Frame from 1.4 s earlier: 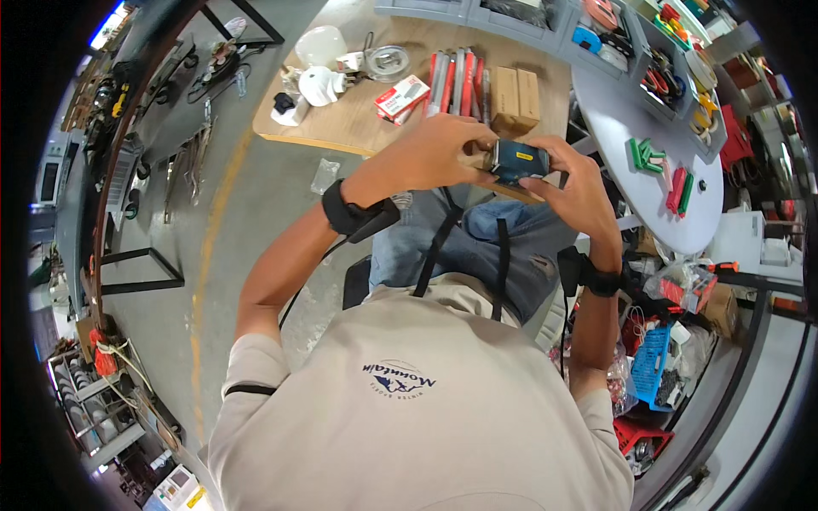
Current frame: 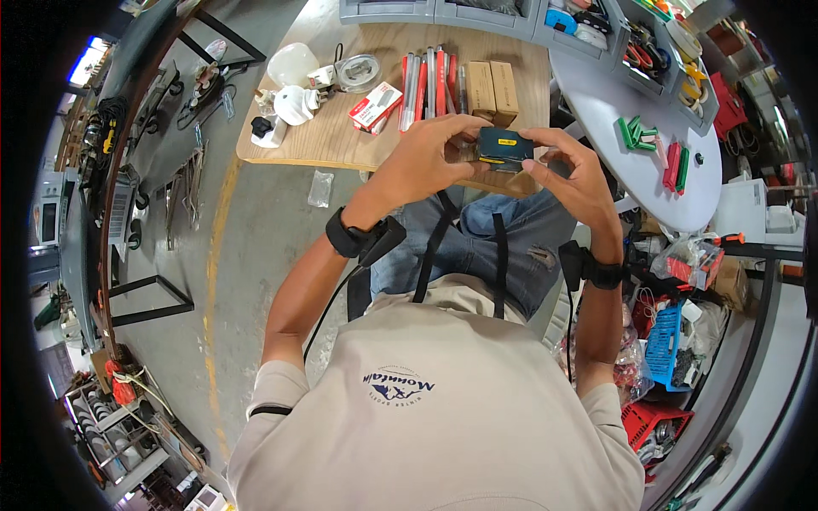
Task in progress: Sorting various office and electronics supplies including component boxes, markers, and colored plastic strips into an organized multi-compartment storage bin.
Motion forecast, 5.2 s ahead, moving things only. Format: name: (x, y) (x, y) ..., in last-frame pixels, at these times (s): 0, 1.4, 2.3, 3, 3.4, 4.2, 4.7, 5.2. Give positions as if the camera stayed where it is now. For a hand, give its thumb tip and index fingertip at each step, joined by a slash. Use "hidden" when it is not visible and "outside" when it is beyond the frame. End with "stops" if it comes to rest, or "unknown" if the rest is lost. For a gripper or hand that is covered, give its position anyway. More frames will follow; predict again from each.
dark teal staple box: (504, 148) (578, 152) (589, 181) (573, 165) (568, 160) (447, 55) (346, 45) (337, 20)
left hand: (482, 170)/(489, 128) (524, 230)/(539, 70) (536, 233)/(562, 92) (526, 215)/(541, 80) (522, 212)/(533, 76) (463, 109)/(423, 11) (334, 49)/(336, 40) (328, 25)/(327, 25)
right hand: (527, 168)/(524, 135) (576, 211)/(620, 131) (565, 236)/(640, 117) (556, 221)/(626, 103) (549, 214)/(614, 99) (584, 132)/(595, 83) (577, 150)/(578, 112) (576, 160)/(580, 124)

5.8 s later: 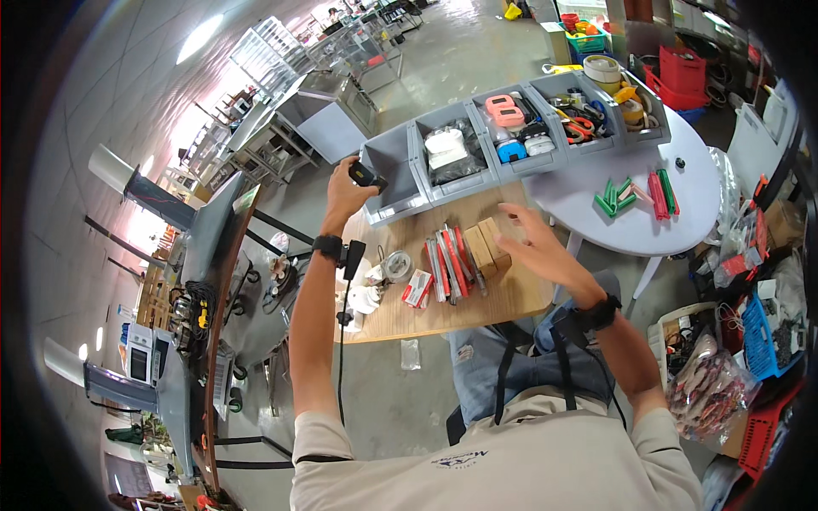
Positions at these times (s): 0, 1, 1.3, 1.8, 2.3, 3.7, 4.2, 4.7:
dark teal staple box: (367, 176) (385, 191) (385, 191) (387, 173) (387, 168) stops
left hand: (374, 186)/(354, 160) (374, 201)/(384, 181) (373, 204)/(382, 174) (377, 171)/(382, 160) (378, 167)/(376, 162) (457, 229)/(458, 208) (484, 215)/(489, 195) (417, 169)/(424, 160)
right hand: (499, 240)/(504, 207) (501, 234)/(495, 224) (500, 235)/(496, 222) (502, 233)/(496, 225) (509, 230)/(502, 224) (497, 236)/(492, 220) (496, 237)/(495, 218) (483, 265)/(479, 220)

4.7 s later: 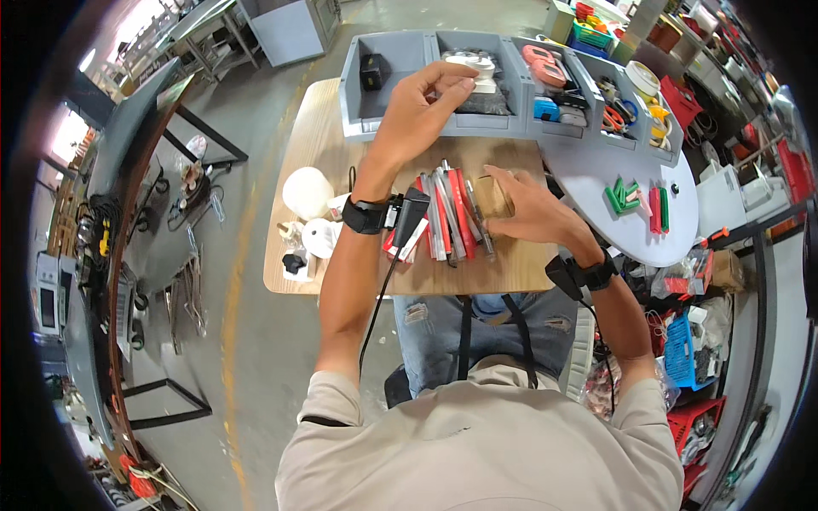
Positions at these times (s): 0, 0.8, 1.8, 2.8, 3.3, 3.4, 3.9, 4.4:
brown cardboard box: (489, 197) (460, 27) outside outside (494, 7) (497, 9) (499, 8) (488, 1)
brown cardboard box: (507, 192) (473, 60) (492, 38) (514, 14) (562, 17) (570, 22) (576, 27) (551, 14)
left hand: (470, 86)/(474, 78) (462, 74)/outside (494, 38)/outside (467, 16)/outside (494, 79)/outside (493, 82)/outside (489, 81)/outside (484, 67)/outside
right hand: (491, 224)/(493, 170) (483, 19)/(457, 8) (529, 6)/outside (529, 43)/outside (648, 79)/outside (659, 102)/outside (632, 62)/outside (600, 41)/outside

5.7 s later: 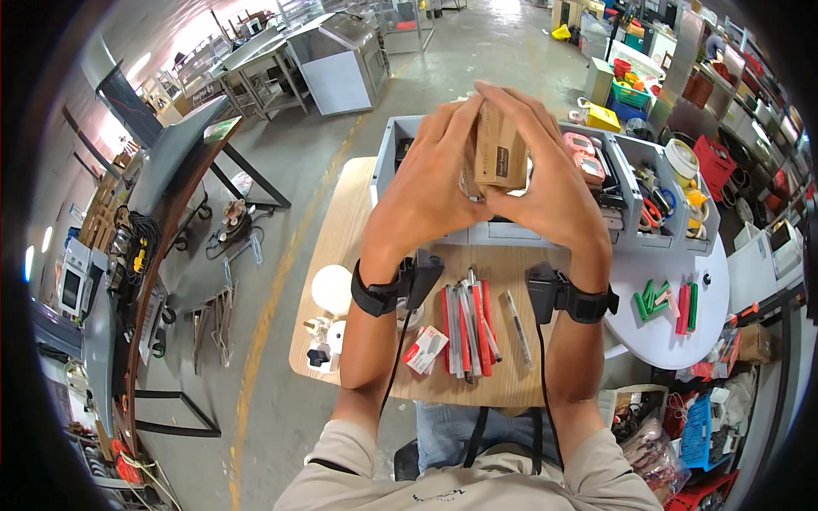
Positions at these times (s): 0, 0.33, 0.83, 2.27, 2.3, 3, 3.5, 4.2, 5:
brown cardboard box: (470, 160) (479, 161) (491, 162) (480, 139) (479, 141) (492, 156) (491, 154) (513, 147) (485, 118)
brown cardboard box: (500, 146) (514, 157) (528, 162) (521, 145) (520, 146) (531, 161) (534, 158) (548, 100) (507, 96)
left hand: (485, 200)/(485, 98) (489, 208)/(486, 102) (504, 214)/(501, 92) (478, 198)/(463, 85) (476, 203)/(464, 86) (486, 220)/(480, 97) (486, 221)/(480, 98) (525, 202)/(485, 97) (507, 158)/(443, 80)
right hand: (497, 186)/(490, 88) (510, 201)/(512, 95) (523, 223)/(534, 90) (502, 198)/(528, 75) (503, 200)/(527, 76) (515, 224)/(524, 83) (514, 220)/(527, 83) (582, 96)/(572, 81) (533, 106)/(524, 90)

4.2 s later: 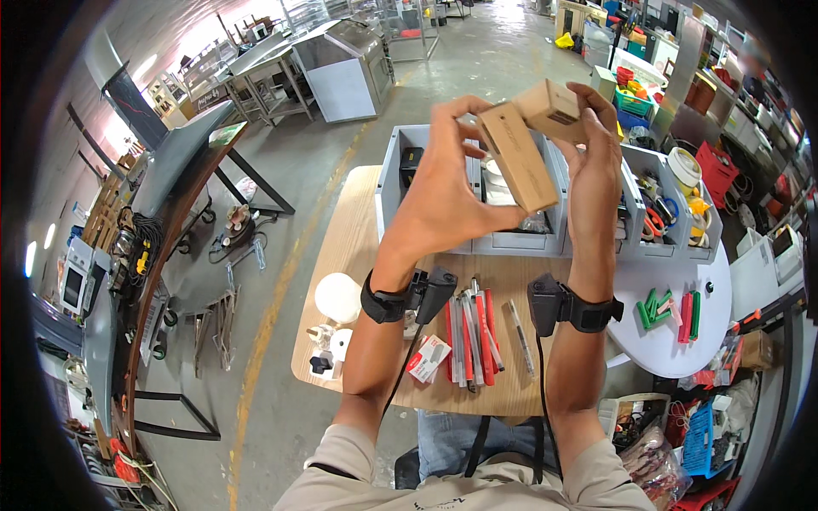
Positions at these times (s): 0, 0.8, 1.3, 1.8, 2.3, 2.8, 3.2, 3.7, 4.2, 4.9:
brown cardboard box: (518, 157) (489, 128) (489, 139) (480, 153) (482, 166) (490, 172) (479, 170) (452, 176) (448, 186) (440, 176)
brown cardboard box: (552, 110) (512, 106) (516, 120) (498, 128) (489, 125) (503, 132) (503, 152) (479, 173) (449, 167) (443, 185)
left hand: (529, 213)/(490, 107) (511, 168)/(448, 89) (514, 178)/(471, 82) (510, 174)/(470, 99) (484, 142)/(497, 115) (499, 151)/(489, 111) (499, 178)/(484, 121) (477, 217)/(457, 130) (298, 129)/(283, 123) (292, 137)/(288, 135)
right hand: (586, 106)/(576, 90) (537, 117)/(528, 100) (513, 157)/(527, 108) (532, 125)/(516, 109) (520, 143)/(518, 105) (508, 165)/(519, 110) (501, 202)/(518, 127) (476, 222)/(498, 150) (461, 203)/(454, 153) (460, 202)/(445, 162)

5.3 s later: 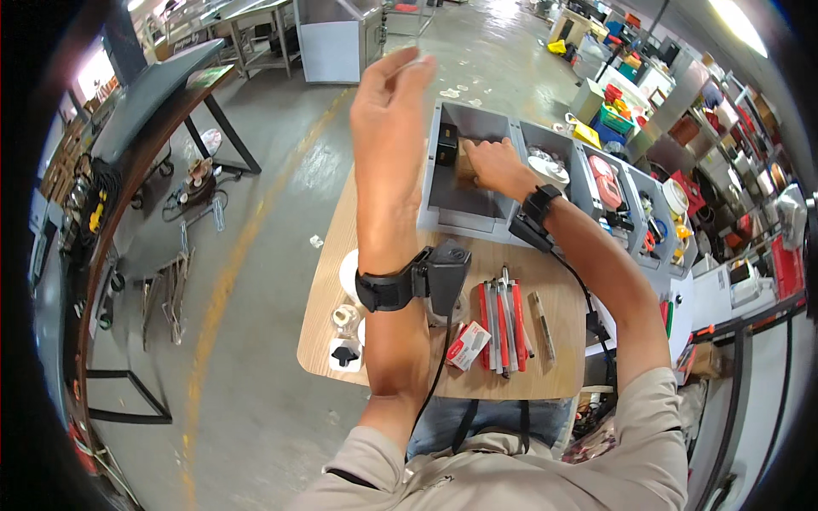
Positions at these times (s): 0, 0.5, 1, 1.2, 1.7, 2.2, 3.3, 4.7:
small red and white box: (468, 345) (468, 345) (468, 345) (468, 345) (468, 345) (455, 330) (553, 327) (452, 350)
small red and white box: hidden hidden hidden hidden hidden (456, 337) (570, 318) (592, 292)
left hand: (434, 63)/(425, 55) (425, 59)/(420, 55) (489, 68)/(477, 57) (588, 151)/(572, 126) (485, 343)/(473, 314) (448, 350)/(433, 324) (528, 343)/(523, 322) (440, 363)/(430, 339)
right hand: (482, 171)/(476, 154) (473, 153)/(472, 143) (578, 277)/(582, 266) (580, 332)/(581, 316) (550, 356)/(546, 331) (561, 365)/(556, 342) (574, 332)/(573, 302) (614, 292)/(612, 272)

